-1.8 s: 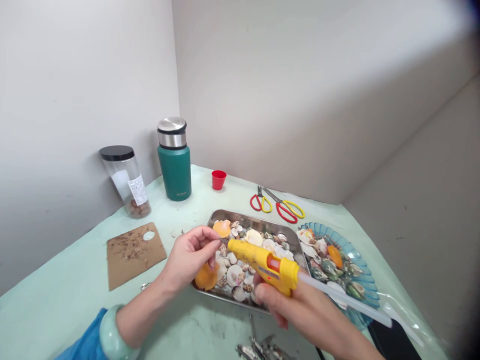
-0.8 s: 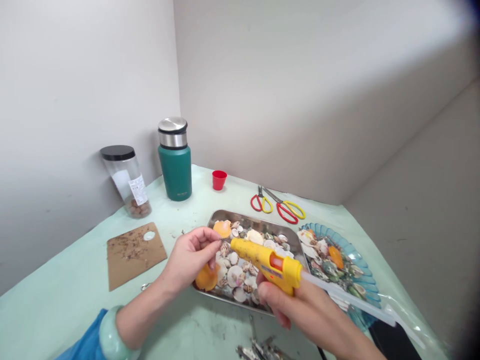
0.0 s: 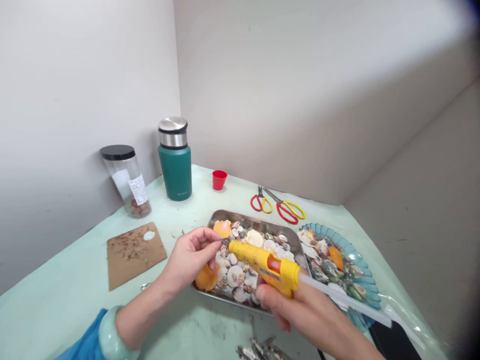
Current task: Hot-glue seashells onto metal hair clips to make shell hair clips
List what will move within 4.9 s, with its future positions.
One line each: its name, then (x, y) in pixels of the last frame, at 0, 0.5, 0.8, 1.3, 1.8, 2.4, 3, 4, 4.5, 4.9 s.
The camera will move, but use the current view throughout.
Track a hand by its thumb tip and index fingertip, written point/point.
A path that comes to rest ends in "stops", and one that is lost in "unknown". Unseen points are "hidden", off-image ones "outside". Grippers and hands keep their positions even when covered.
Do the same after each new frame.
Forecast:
right hand: (256, 286)/(259, 299) (257, 287)/(261, 301) (257, 285)/(270, 314) (259, 286)/(279, 319) (260, 286)/(271, 311) (259, 286)/(270, 312) (259, 286)/(277, 320) (259, 284)/(256, 289) stops

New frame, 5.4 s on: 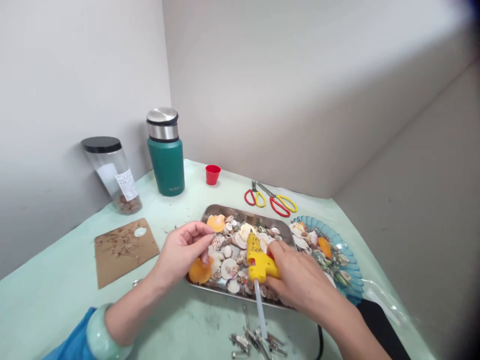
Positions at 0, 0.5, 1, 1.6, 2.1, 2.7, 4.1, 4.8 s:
yellow hot glue gun: (258, 263) (246, 275) (261, 280) (288, 291) stops
small metal hair clip: (215, 234) (215, 236) (212, 235) (213, 234) (214, 237) (213, 242) (214, 246) (215, 247)
small white seashell: hidden hidden hidden hidden (224, 255) (212, 247) (214, 252) (215, 254)
left hand: (217, 236)/(211, 237) (216, 236)/(210, 236) (213, 237)/(208, 235) (214, 234)/(209, 235) (213, 237)/(209, 237) (212, 244)/(210, 244) (209, 250)/(211, 251) (208, 251)/(210, 253)
right hand: (272, 272)/(272, 264) (245, 261)/(246, 264) (234, 262)/(231, 266) (242, 262)/(248, 264) (228, 257)/(231, 266) (222, 259)/(213, 260) (224, 264)/(218, 267) (221, 265)/(218, 271)

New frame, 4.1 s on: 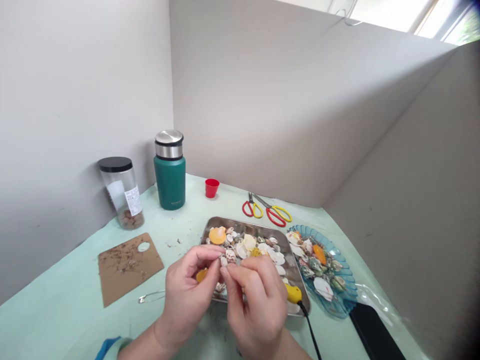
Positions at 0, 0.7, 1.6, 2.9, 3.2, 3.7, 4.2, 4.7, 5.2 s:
small metal hair clip: (222, 256) (223, 257) (224, 257) (219, 250) (223, 252) (243, 237) (257, 231) (255, 235) (255, 237)
small white seashell: (223, 261) (224, 263) (225, 261) (220, 253) (223, 255) (245, 239) (257, 234) hidden hidden
left hand: (218, 260)/(219, 261) (217, 261)/(219, 262) (217, 264)/(220, 265) (222, 249)/(218, 254) (228, 251)/(224, 258) (240, 236)/(243, 238) (260, 224)/(257, 240) (257, 232)/(251, 242) (259, 233)/(250, 243)
right hand: (234, 271)/(229, 274) (231, 273)/(229, 278) (231, 272)/(230, 277) (253, 252)/(246, 251) (240, 259)/(238, 262) (266, 242)/(260, 246) (277, 236)/(268, 235) (274, 239)/(265, 239) (273, 240)/(265, 240)

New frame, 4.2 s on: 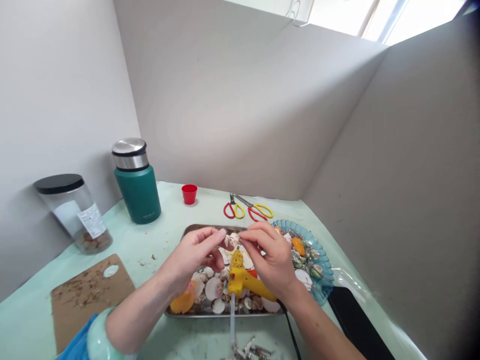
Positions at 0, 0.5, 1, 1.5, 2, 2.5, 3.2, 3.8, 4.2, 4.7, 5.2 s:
small metal hair clip: (227, 236) (226, 241) (226, 243) (228, 240) (230, 243) (229, 240) (228, 240) (230, 234) (236, 234) (249, 237) hidden
left hand: (228, 229)/(229, 245) (228, 237)/(222, 248) (229, 238)/(222, 249) (230, 238)/(228, 247) (234, 246)/(231, 245) (232, 241)/(229, 242) (231, 242)/(231, 241) (233, 241)/(229, 236) (242, 242)/(237, 235) (253, 242)/(248, 236) (247, 241)/(244, 239)
right hand: (247, 239)/(239, 239) (245, 241)/(237, 243) (245, 243)/(236, 244) (250, 241)/(241, 240) (254, 243)/(243, 241) (248, 245)/(240, 242) (247, 247)/(238, 244) (245, 245)/(240, 242) (250, 246)/(246, 243) (268, 256)/(263, 253) (317, 257)/(314, 259)

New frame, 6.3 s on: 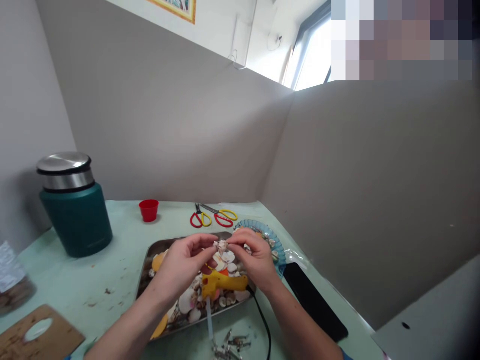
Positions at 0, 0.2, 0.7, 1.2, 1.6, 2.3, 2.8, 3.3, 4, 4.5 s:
left hand: (221, 246)/(220, 242) (219, 244)/(217, 243) (217, 245)/(215, 243) (215, 245)/(212, 242) (218, 250)/(214, 249) (218, 249)/(216, 245) (215, 249)/(215, 246) (215, 246)/(216, 243) (211, 246)/(213, 247) (215, 255)/(218, 248)
right hand: (230, 245)/(228, 245) (226, 245)/(224, 246) (227, 245)/(222, 245) (225, 246)/(221, 245) (226, 250)/(221, 250) (226, 252)/(221, 251) (225, 252)/(220, 252) (226, 252)/(223, 252) stops

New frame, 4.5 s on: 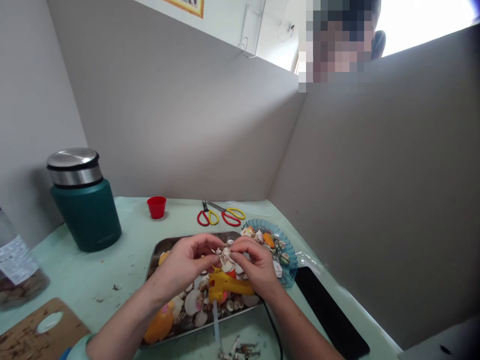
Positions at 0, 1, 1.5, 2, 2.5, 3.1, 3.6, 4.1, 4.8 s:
yellow hot glue gun: (220, 284) (220, 284) (220, 284) (228, 263) (237, 239) (233, 243) stops
small metal hair clip: (221, 251) (220, 249) (210, 240) (199, 232) (199, 229) (196, 229) stops
left hand: (222, 257)/(226, 250) (223, 250)/(221, 251) (215, 241)/(210, 244) (199, 230)/(195, 233) (198, 230)/(196, 230) (194, 228)/(192, 229) stops
right hand: (233, 253)/(232, 256) (234, 251)/(234, 255) (230, 261)/(231, 261) (235, 268)/(231, 261) (233, 257)/(223, 251) (228, 259)/(225, 263) (227, 261)/(226, 271) (226, 261)/(221, 263) (225, 261)/(225, 270)

